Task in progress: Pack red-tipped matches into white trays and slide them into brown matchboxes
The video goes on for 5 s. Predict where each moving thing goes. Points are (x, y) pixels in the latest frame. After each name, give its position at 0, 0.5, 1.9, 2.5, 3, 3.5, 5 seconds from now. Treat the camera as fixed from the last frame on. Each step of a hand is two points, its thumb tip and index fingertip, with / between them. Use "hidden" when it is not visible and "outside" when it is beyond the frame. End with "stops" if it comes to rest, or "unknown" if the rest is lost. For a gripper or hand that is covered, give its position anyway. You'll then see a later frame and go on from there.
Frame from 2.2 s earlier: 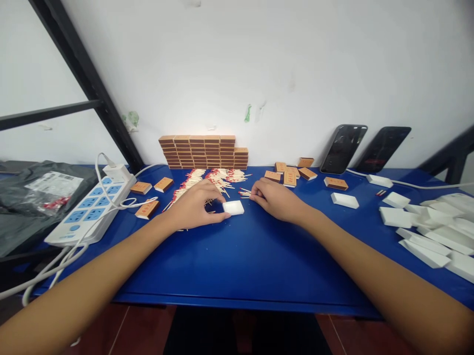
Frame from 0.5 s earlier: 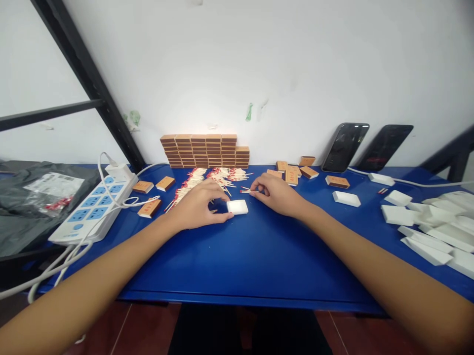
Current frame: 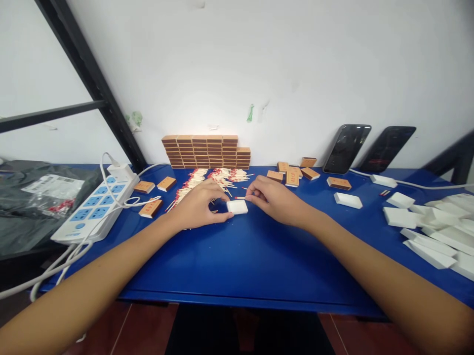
red-tipped match: hidden hidden hidden (240, 187) (239, 194) (234, 198) hidden
right hand: (248, 197)/(248, 200) (259, 192)/(260, 194) (230, 191)/(235, 186) (246, 191)/(249, 195) (245, 195)/(248, 198) (242, 197)/(244, 200) (232, 205)/(239, 207)

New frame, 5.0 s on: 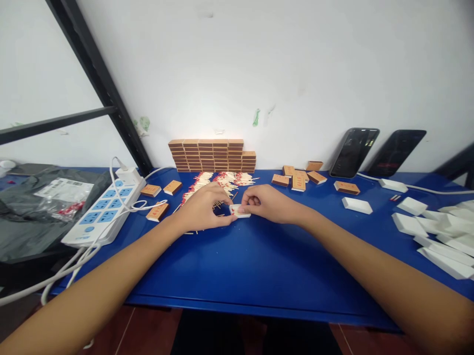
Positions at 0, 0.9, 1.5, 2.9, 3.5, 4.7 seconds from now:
white matchbox tray: (240, 211) (239, 206) (233, 198) (239, 210) (242, 212) (240, 205)
red-tipped match: hidden (248, 188) (240, 185) (236, 208) hidden hidden
left hand: (236, 217)/(234, 210) (236, 213)/(235, 205) (229, 204)/(229, 195) (234, 216)/(234, 209) (236, 219)/(238, 211) (235, 213)/(236, 205)
right hand: (239, 209)/(246, 210) (254, 188)/(255, 191) (243, 185)/(246, 192) (234, 214)/(234, 215) (246, 189)/(246, 189) (251, 185)/(252, 187)

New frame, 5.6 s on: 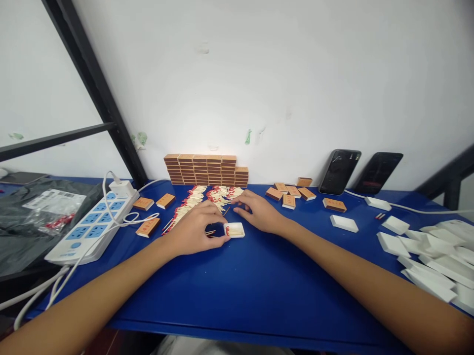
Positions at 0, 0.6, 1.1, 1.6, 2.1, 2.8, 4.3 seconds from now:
white matchbox tray: (234, 231) (234, 230) (233, 229) (233, 230) (227, 219) (230, 224) (231, 224)
red-tipped match: hidden hidden hidden (236, 203) (233, 208) (229, 217) hidden
left hand: (229, 237)/(231, 228) (229, 237)/(230, 227) (228, 237)/(231, 227) (228, 237)/(231, 227) (225, 225)/(224, 218) (227, 231)/(227, 222) (227, 231)/(227, 223)
right hand: (237, 208)/(232, 205) (241, 203)/(238, 201) (246, 201)/(242, 201) (243, 202)/(244, 204) (240, 205)/(241, 208) (233, 210)/(233, 213) (242, 206)/(245, 209)

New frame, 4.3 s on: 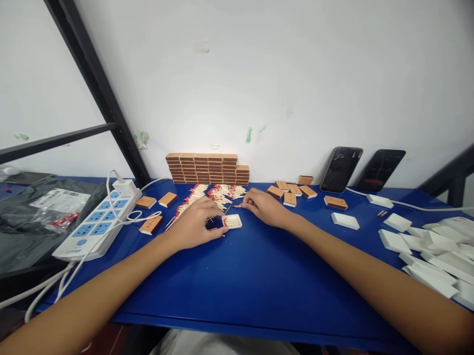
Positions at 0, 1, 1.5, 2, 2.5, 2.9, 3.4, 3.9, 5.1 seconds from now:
right hand: (244, 204)/(246, 207) (241, 208)/(241, 210) (242, 201)/(238, 200) (245, 201)/(246, 203) (244, 204)/(245, 206) (239, 207)/(242, 210) (242, 203)/(244, 203) (248, 201)/(249, 204) (243, 203)/(238, 199)

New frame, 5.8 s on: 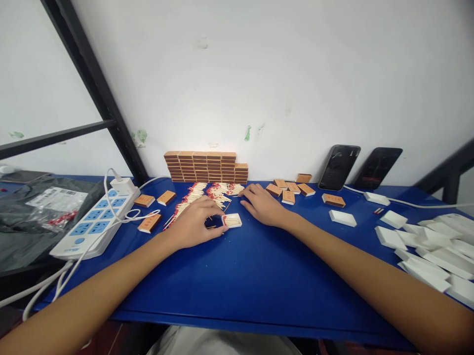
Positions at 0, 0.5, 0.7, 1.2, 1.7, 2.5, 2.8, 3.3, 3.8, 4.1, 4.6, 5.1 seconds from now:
red-tipped match: hidden hidden hidden (239, 198) (238, 201) (231, 210) hidden hidden hidden hidden hidden hidden
right hand: (242, 201)/(238, 198) (242, 201)/(235, 196) (242, 201)/(235, 196) (244, 200)/(242, 198) (245, 200)/(244, 200) (237, 206)/(239, 211) (237, 206)/(239, 210) (237, 206)/(239, 210) (235, 213)/(236, 217) (235, 207)/(237, 210) (233, 207)/(230, 208) (244, 203)/(246, 203)

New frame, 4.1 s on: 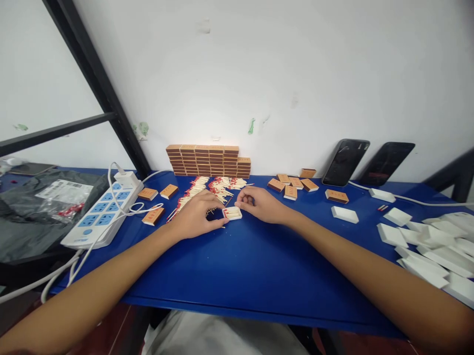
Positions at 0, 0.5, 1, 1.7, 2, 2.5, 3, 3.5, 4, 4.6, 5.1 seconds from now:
red-tipped match: hidden hidden (239, 197) (244, 198) (232, 207) (231, 212) (232, 214) (232, 214) (231, 214) hidden hidden
right hand: (236, 202)/(238, 205) (235, 202)/(231, 202) (246, 198)/(248, 198) (251, 196)/(252, 199) (239, 204)/(241, 208) (236, 210)/(239, 214) (238, 212)/(240, 215) (239, 212)/(238, 215) (237, 212)/(239, 215) (235, 199)/(237, 200) (230, 192)/(232, 195)

